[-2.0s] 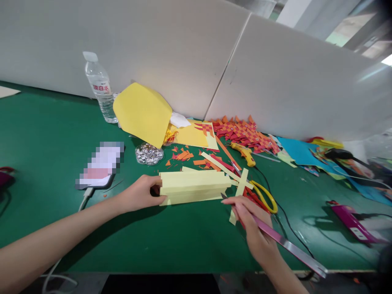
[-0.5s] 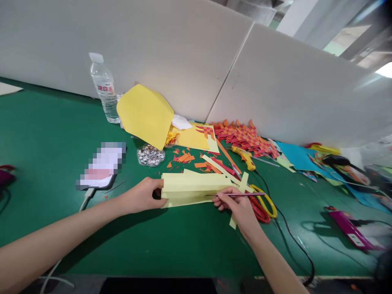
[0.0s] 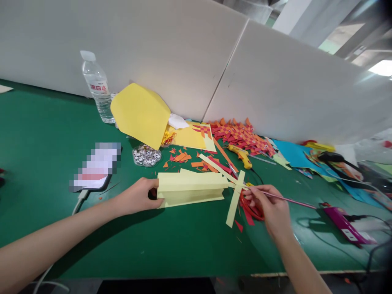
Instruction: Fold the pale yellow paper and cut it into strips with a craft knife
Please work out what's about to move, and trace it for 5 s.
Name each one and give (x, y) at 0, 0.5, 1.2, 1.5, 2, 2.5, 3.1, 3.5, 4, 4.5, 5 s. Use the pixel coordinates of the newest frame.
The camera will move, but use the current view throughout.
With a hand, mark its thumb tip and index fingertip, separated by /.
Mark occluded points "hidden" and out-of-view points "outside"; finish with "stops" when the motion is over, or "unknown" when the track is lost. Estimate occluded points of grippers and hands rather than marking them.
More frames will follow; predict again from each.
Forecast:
pink craft knife: (280, 198) (210, 209) (205, 199) (199, 198) (209, 194) (230, 192) (248, 191) (254, 190) (253, 197) (200, 194) (204, 192)
left hand: (162, 200)/(163, 198) (163, 200)/(165, 197) (162, 200)/(169, 195) (163, 200)/(168, 196) (163, 201)/(165, 198) (163, 200)/(166, 198) (164, 200)/(170, 195) stops
right hand: (250, 188)/(252, 190) (197, 197)/(195, 216) (194, 196)/(192, 202) (187, 195)/(187, 201) (199, 192)/(199, 198) (219, 189)/(220, 196) (236, 187)/(237, 193) (243, 187)/(242, 194) (239, 193)/(236, 198) (187, 192)/(186, 198) (192, 190)/(194, 195)

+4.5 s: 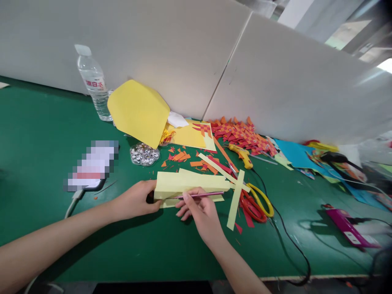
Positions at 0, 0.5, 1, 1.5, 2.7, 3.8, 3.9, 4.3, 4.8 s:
pink craft knife: (198, 195) (202, 193) (226, 191) (238, 191) (289, 214) (194, 196) (194, 196) (200, 194) (226, 193)
right hand: (185, 192)/(183, 199) (190, 190)/(192, 196) (215, 189)/(215, 193) (226, 188)/(227, 193) (260, 201)/(258, 204) (180, 194)/(180, 199) (180, 194)/(180, 198) (186, 193)/(186, 197) (212, 192)/(212, 195)

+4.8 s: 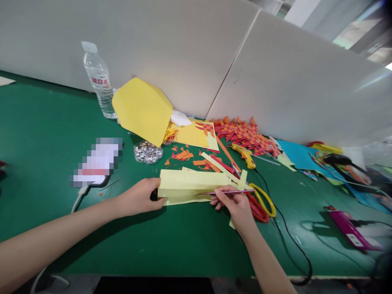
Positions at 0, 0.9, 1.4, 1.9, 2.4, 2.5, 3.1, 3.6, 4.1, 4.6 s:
pink craft knife: (229, 192) (267, 193) (242, 204) (207, 197) (198, 196) (198, 195) (244, 191) (265, 194) (247, 205) (209, 195)
right hand: (216, 191)/(215, 194) (249, 190)/(249, 190) (220, 199)/(219, 204) (192, 196)/(191, 201) (184, 194)/(182, 198) (184, 193)/(183, 198) (228, 189)/(228, 192) (249, 190)/(250, 192) (229, 199)/(227, 203) (195, 192)/(195, 197)

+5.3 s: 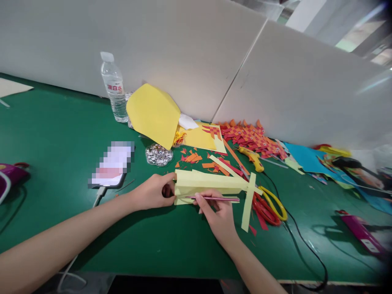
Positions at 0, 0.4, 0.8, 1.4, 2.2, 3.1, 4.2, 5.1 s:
pink craft knife: (211, 198) (213, 193) (210, 195) (220, 196) (232, 195) (228, 195) (218, 197) (210, 196)
right hand: (197, 195)/(196, 200) (200, 192)/(199, 196) (196, 194)/(196, 198) (205, 193)/(205, 198) (218, 190)/(218, 196) (216, 192)/(215, 198) (203, 195)/(201, 199) (197, 194)/(196, 198)

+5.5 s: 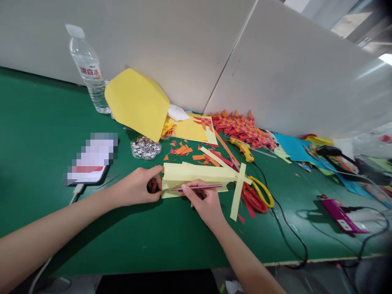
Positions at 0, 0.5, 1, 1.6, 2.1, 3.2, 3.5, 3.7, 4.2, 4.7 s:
pink craft knife: (197, 188) (207, 186) (198, 188) (198, 189) (199, 190) (197, 189) (198, 190) (196, 190) (198, 189) (200, 189)
right hand: (184, 186)/(183, 190) (192, 183)/(192, 189) (185, 187)/(184, 190) (184, 188)/(182, 191) (185, 189)/(184, 191) (182, 189)/(182, 191) (183, 190)/(182, 191) (182, 189)/(181, 191) (183, 189)/(183, 191) (185, 188)/(185, 192)

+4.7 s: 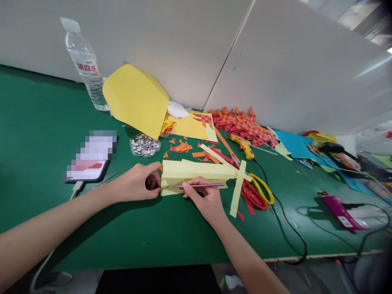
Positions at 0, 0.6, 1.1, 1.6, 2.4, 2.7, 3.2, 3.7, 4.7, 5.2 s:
folded pale yellow paper: (196, 174) (196, 174) (199, 174) (183, 157) (190, 157) (200, 159) (188, 159) (190, 166) (196, 173) (190, 175)
pink craft knife: (199, 185) (202, 186) (247, 199) (210, 211) (217, 176) (217, 181) (196, 168) (201, 181) (227, 185) (212, 171)
pale yellow paper strip: hidden hidden (186, 189) (197, 188) hidden hidden hidden hidden hidden hidden
left hand: (158, 189)/(158, 182) (161, 188)/(161, 179) (166, 180)/(163, 173) (162, 168)/(158, 159) (166, 179)/(162, 167) (169, 185)/(165, 176) (167, 199)/(175, 188) (159, 165)/(175, 183) (165, 180)/(164, 172) (166, 183)/(158, 183)
right hand: (184, 185)/(184, 188) (187, 185)/(187, 189) (225, 189)/(221, 190) (204, 202)/(194, 195) (200, 161)/(207, 165) (201, 164)/(214, 167) (196, 175)/(188, 177) (199, 188)/(192, 193) (208, 186)/(211, 185) (208, 168)/(206, 170)

